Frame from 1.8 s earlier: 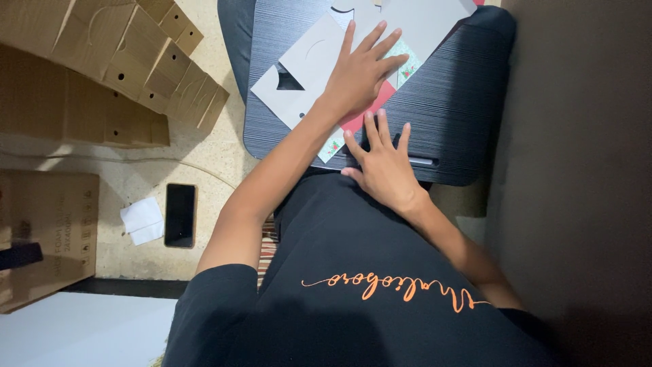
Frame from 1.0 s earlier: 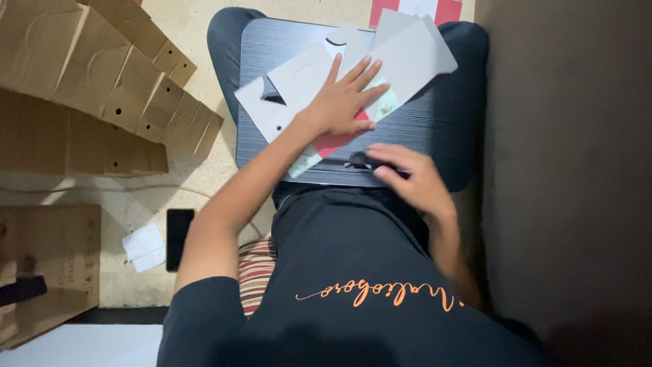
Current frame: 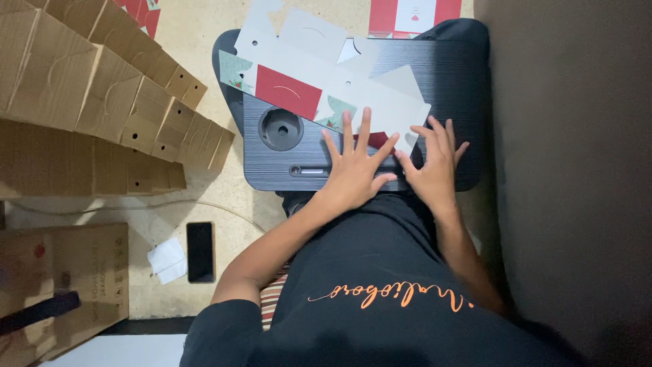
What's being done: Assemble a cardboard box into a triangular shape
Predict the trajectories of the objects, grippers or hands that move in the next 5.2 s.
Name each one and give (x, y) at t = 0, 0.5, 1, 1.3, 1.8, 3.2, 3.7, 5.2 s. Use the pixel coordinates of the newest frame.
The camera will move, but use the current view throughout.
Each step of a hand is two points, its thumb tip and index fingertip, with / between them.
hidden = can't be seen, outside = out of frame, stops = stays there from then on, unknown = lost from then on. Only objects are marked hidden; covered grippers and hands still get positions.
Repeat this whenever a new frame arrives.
red, white and green cardboard box blank: (326, 86) (333, 79) (333, 74) (331, 75) (330, 76) (410, 60) (406, 61) (405, 64)
left hand: (393, 178)/(397, 134) (396, 161)/(394, 135) (396, 155)/(394, 135) (395, 157)/(394, 135) (395, 155)/(395, 134) (374, 151)/(391, 133) (389, 142)/(381, 108) (391, 153)/(393, 123)
right hand: (398, 155)/(411, 131) (414, 147)/(417, 130) (401, 144)/(408, 133) (410, 128)/(418, 126) (421, 105)/(428, 100) (406, 152)/(405, 144) (393, 156)/(390, 148) (415, 113)/(411, 105)

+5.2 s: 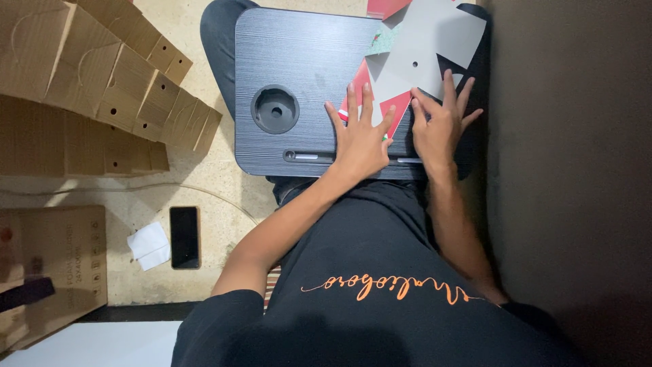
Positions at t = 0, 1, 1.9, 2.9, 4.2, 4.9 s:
red, white and green cardboard box blank: (410, 49) (406, 51) (396, 74) (392, 79) (376, 90) (379, 97)
left hand: (389, 143)/(393, 111) (382, 141)/(382, 105) (364, 165)/(367, 123) (372, 159)/(367, 118) (420, 164)/(401, 114) (395, 144)/(388, 115)
right hand: (416, 102)/(412, 94) (401, 122)/(453, 81) (362, 155)/(369, 122) (366, 157)/(400, 96) (374, 155)/(370, 120) (382, 148)/(423, 106)

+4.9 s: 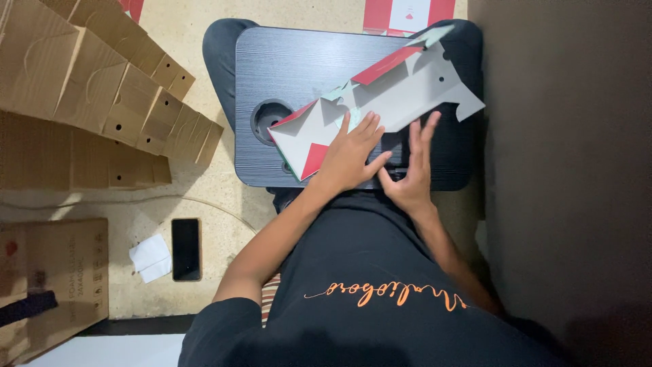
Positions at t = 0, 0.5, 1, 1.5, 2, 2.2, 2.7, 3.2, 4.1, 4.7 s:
red, white and green cardboard box blank: (375, 110) (372, 107) (372, 106) (372, 107) (371, 108) (370, 107) (355, 115) stops
left hand: (392, 155)/(385, 127) (381, 147)/(381, 106) (385, 150)/(380, 120) (384, 150)/(385, 124) (382, 150)/(384, 124) (382, 149)/(384, 125) (380, 141)/(377, 124) (378, 146)/(380, 130) stops
right hand: (380, 158)/(417, 118) (374, 161)/(385, 119) (377, 163)/(384, 121) (396, 137)/(403, 105) (414, 117)/(427, 89) (417, 113)/(433, 86) (394, 153)/(402, 132) (410, 158)/(411, 148) (430, 145)/(426, 141) (442, 143)/(438, 142)

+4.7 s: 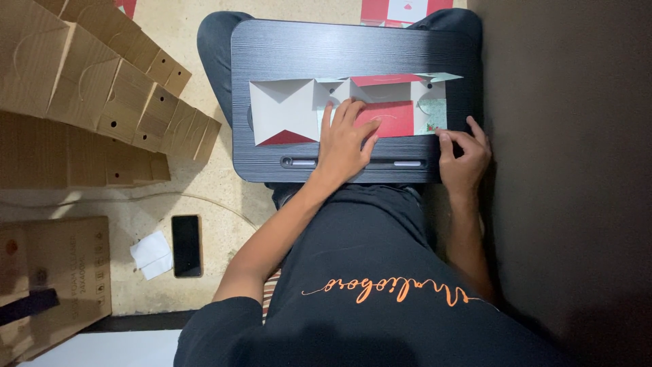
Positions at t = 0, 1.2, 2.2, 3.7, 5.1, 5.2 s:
red, white and green cardboard box blank: (349, 108) (349, 110) (349, 110) (346, 109) (353, 79) (344, 81)
left hand: (376, 137)/(378, 124) (376, 137)/(378, 124) (375, 138)/(378, 124) (364, 151)/(363, 124) (334, 124)/(333, 120) (347, 129)/(350, 124)
right hand: (442, 136)/(438, 135) (451, 133)/(445, 134) (451, 133)/(455, 128) (434, 137)/(441, 139) (396, 151)/(400, 142) (383, 159)/(389, 138)

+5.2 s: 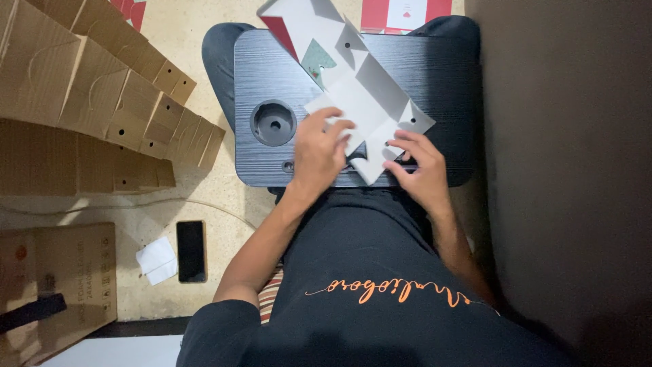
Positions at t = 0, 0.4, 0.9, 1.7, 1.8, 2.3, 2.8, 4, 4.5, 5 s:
red, white and green cardboard box blank: (344, 87) (347, 86) (357, 89) (363, 87) (361, 87) (360, 87) (360, 89) (349, 93) stops
left hand: (348, 133)/(351, 128) (368, 127)/(374, 79) (367, 129)/(353, 49) (374, 81)/(361, 30) (375, 87)/(368, 20) (366, 96)/(376, 6) (383, 90)/(389, 24) (381, 160)/(378, 105) stops
right hand: (384, 162)/(389, 141) (372, 172)/(384, 108) (380, 144)/(402, 92) (383, 146)/(402, 101) (383, 151)/(402, 106) (383, 179)/(386, 133) (380, 172)/(389, 147) (373, 145)/(381, 114) (412, 125)/(422, 100) (381, 150)/(388, 119)

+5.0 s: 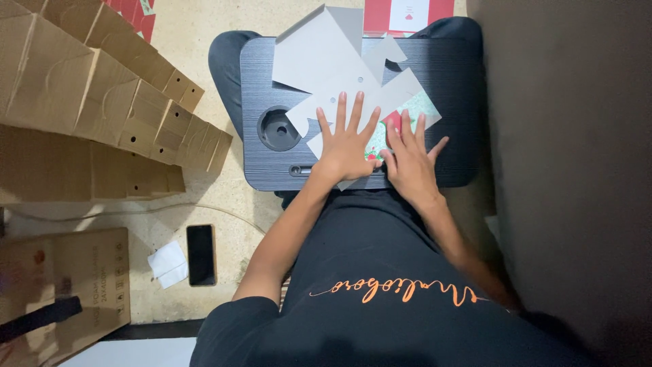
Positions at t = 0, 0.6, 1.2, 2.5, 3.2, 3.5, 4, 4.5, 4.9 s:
left hand: (382, 163)/(378, 109) (385, 181)/(379, 130) (361, 165)/(375, 148) (351, 132)/(334, 90) (354, 138)/(337, 90) stops
right hand: (383, 152)/(388, 122) (404, 127)/(413, 104) (468, 132)/(451, 116) (353, 136)/(365, 108) (380, 113)/(389, 92) (382, 110)/(389, 86) (378, 112)/(388, 87) (386, 108)/(387, 89) (377, 113)/(393, 85)

